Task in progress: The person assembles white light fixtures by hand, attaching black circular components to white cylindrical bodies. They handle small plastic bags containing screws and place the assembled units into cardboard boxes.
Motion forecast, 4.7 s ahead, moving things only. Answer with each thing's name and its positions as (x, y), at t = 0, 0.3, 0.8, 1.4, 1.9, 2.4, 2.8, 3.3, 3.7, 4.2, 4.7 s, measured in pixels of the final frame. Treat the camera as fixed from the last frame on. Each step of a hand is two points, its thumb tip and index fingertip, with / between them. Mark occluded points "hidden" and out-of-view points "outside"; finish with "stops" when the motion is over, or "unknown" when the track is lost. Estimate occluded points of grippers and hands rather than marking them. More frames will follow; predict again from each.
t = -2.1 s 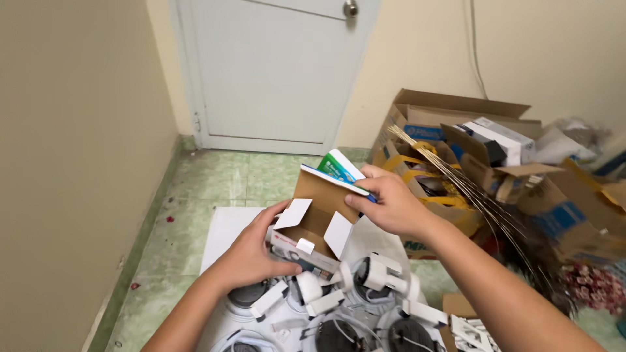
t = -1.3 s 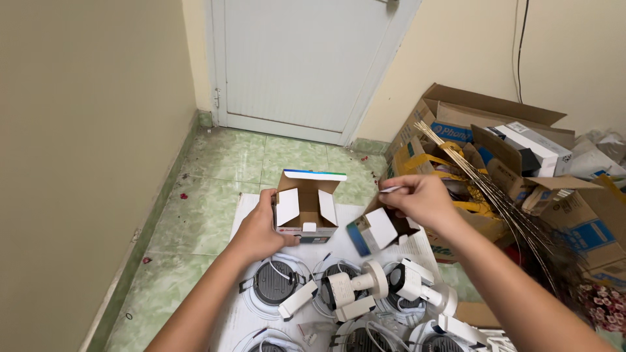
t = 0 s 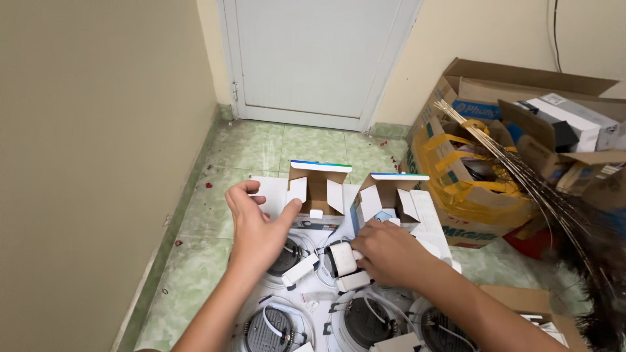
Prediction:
white sensor fixture with black face: (352, 256) (403, 239) (423, 225) (411, 225) (411, 218) (413, 219) (431, 241) (431, 243) (420, 250) (434, 244) (433, 249)
left hand: (296, 203)/(260, 192) (393, 281)/(373, 205) (375, 245)/(381, 195) (367, 244)/(384, 200) (362, 233)/(389, 212) (362, 236)/(388, 213) (390, 259)/(389, 208) (400, 266)/(392, 215) (396, 257)/(387, 225) (400, 272)/(397, 211) (403, 277)/(399, 216)
right hand: (363, 259)/(365, 257) (379, 254)/(369, 231) (390, 261)/(392, 203) (384, 259)/(393, 204) (380, 264)/(398, 217) (380, 268)/(400, 219) (399, 260)/(401, 209) (403, 258)/(396, 216) (401, 250)/(386, 225) (393, 252)/(398, 219) (388, 262)/(398, 224)

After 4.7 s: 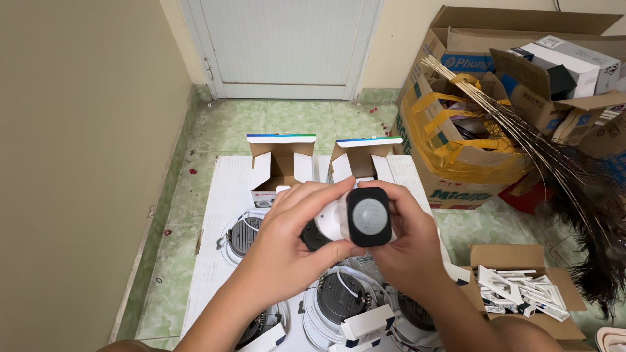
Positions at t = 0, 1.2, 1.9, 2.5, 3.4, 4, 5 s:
white sensor fixture with black face: (358, 216) (362, 215) (370, 211) (355, 223) (357, 199) stops
left hand: (362, 248)/(354, 181) (372, 256)/(358, 178) (352, 251)/(338, 193) (365, 251)/(354, 193) (332, 219)/(318, 167) (335, 222)/(320, 175) (324, 218)/(313, 164)
right hand: (353, 233)/(361, 191) (371, 226)/(369, 184) (369, 222)/(415, 166) (353, 241)/(369, 178) (380, 215)/(382, 171) (375, 227)/(387, 176) (379, 231)/(391, 169)

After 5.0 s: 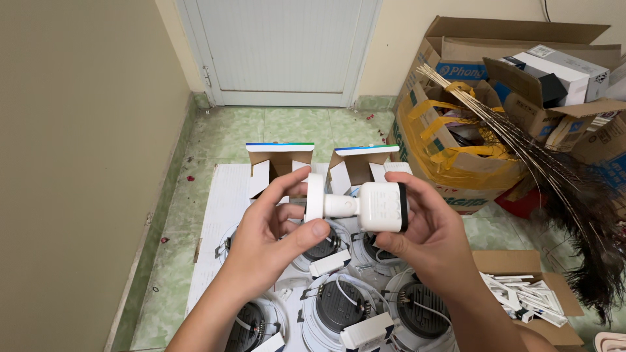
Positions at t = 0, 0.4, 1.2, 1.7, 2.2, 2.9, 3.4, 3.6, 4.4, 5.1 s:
left hand: (322, 226)/(311, 173) (327, 227)/(314, 175) (334, 238)/(317, 177) (338, 241)/(321, 179) (337, 242)/(312, 167) (332, 232)/(317, 176) (333, 238)/(310, 166) (330, 232)/(316, 176) (338, 239)/(318, 176) (336, 239)/(316, 176)
right hand: (377, 239)/(388, 177) (375, 239)/(382, 173) (382, 234)/(386, 191) (388, 215)/(371, 191) (380, 237)/(384, 185) (382, 226)/(378, 181) (385, 227)/(388, 184) (378, 237)/(385, 190) (384, 222)/(375, 188) (380, 243)/(391, 174)

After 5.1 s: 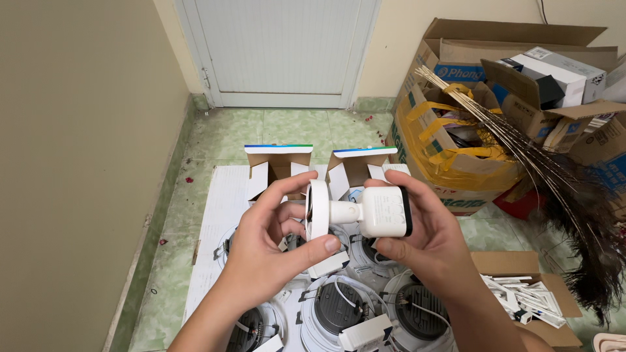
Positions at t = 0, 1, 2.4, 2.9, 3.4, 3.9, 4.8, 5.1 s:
white sensor fixture with black face: (358, 211) (354, 239) (360, 253) (359, 262) (360, 255) (357, 253) (357, 202) (338, 180)
left hand: (335, 241)/(315, 178) (356, 251)/(359, 250) (362, 261)/(352, 267) (358, 277)/(340, 282) (362, 269)/(342, 278) (358, 264)/(361, 265) (283, 207)/(283, 177) (273, 195)/(252, 171)
right hand: (378, 245)/(389, 176) (370, 234)/(364, 189) (379, 229)/(360, 193) (389, 249)/(366, 214) (391, 238)/(370, 197) (403, 238)/(373, 186) (347, 208)/(338, 199) (330, 182)/(322, 174)

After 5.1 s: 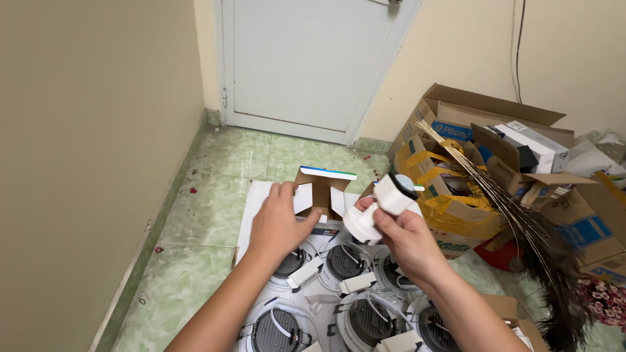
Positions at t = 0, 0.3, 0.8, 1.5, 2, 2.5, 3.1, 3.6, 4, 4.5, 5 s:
white sensor fixture with black face: (379, 208) (337, 196) (335, 183) (311, 207) (306, 213) (324, 214) stops
small clear plastic bag of screws: (324, 299) (324, 299) (324, 299) (324, 299) (324, 299) (315, 299) (355, 258) (384, 237) (386, 237) (399, 240) (391, 251)
left hand: (317, 214)/(296, 190) (308, 210)/(297, 190) (288, 205)/(287, 188) (287, 203)/(282, 188) (288, 206)/(285, 188) (300, 197)/(283, 181) (330, 208)/(334, 210) (385, 250)/(381, 232) (388, 249)/(380, 230) (381, 228)/(393, 236) (388, 243)/(384, 233)
right hand: (375, 208)/(363, 201) (333, 200)/(319, 191) (330, 187)/(323, 178) (326, 212)/(328, 209) (317, 206)/(321, 211) (327, 299)/(333, 289) (357, 254)/(349, 246) (398, 249)/(393, 237) (393, 253)/(387, 238) (400, 255)/(404, 242) (408, 245)/(403, 228)

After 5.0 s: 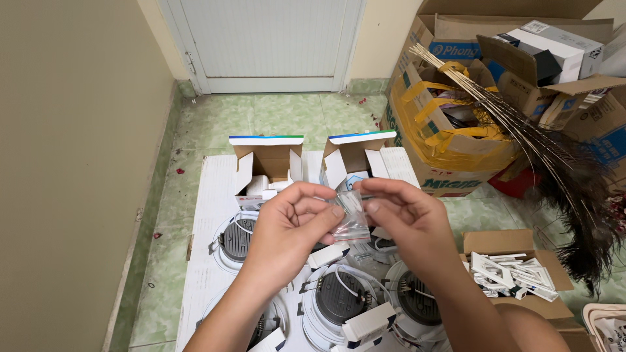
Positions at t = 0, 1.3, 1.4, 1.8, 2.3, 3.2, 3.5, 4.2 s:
small clear plastic bag of screws: (350, 217) (351, 208) (353, 209) (353, 207) (337, 223) (272, 169) (270, 173) hidden
left hand: (340, 212)/(336, 199) (346, 220)/(338, 217) (347, 221)/(335, 217) (344, 222)/(337, 195) (333, 238)/(331, 220) (240, 201)/(241, 181) (254, 205)/(262, 187) (264, 210)/(268, 209)
right hand: (370, 208)/(364, 187) (372, 210)/(367, 181) (360, 225)/(359, 185) (355, 229)/(355, 199) (339, 231)/(338, 223) (278, 162)/(281, 162) (300, 176)/(307, 169) (283, 189)/(281, 181)

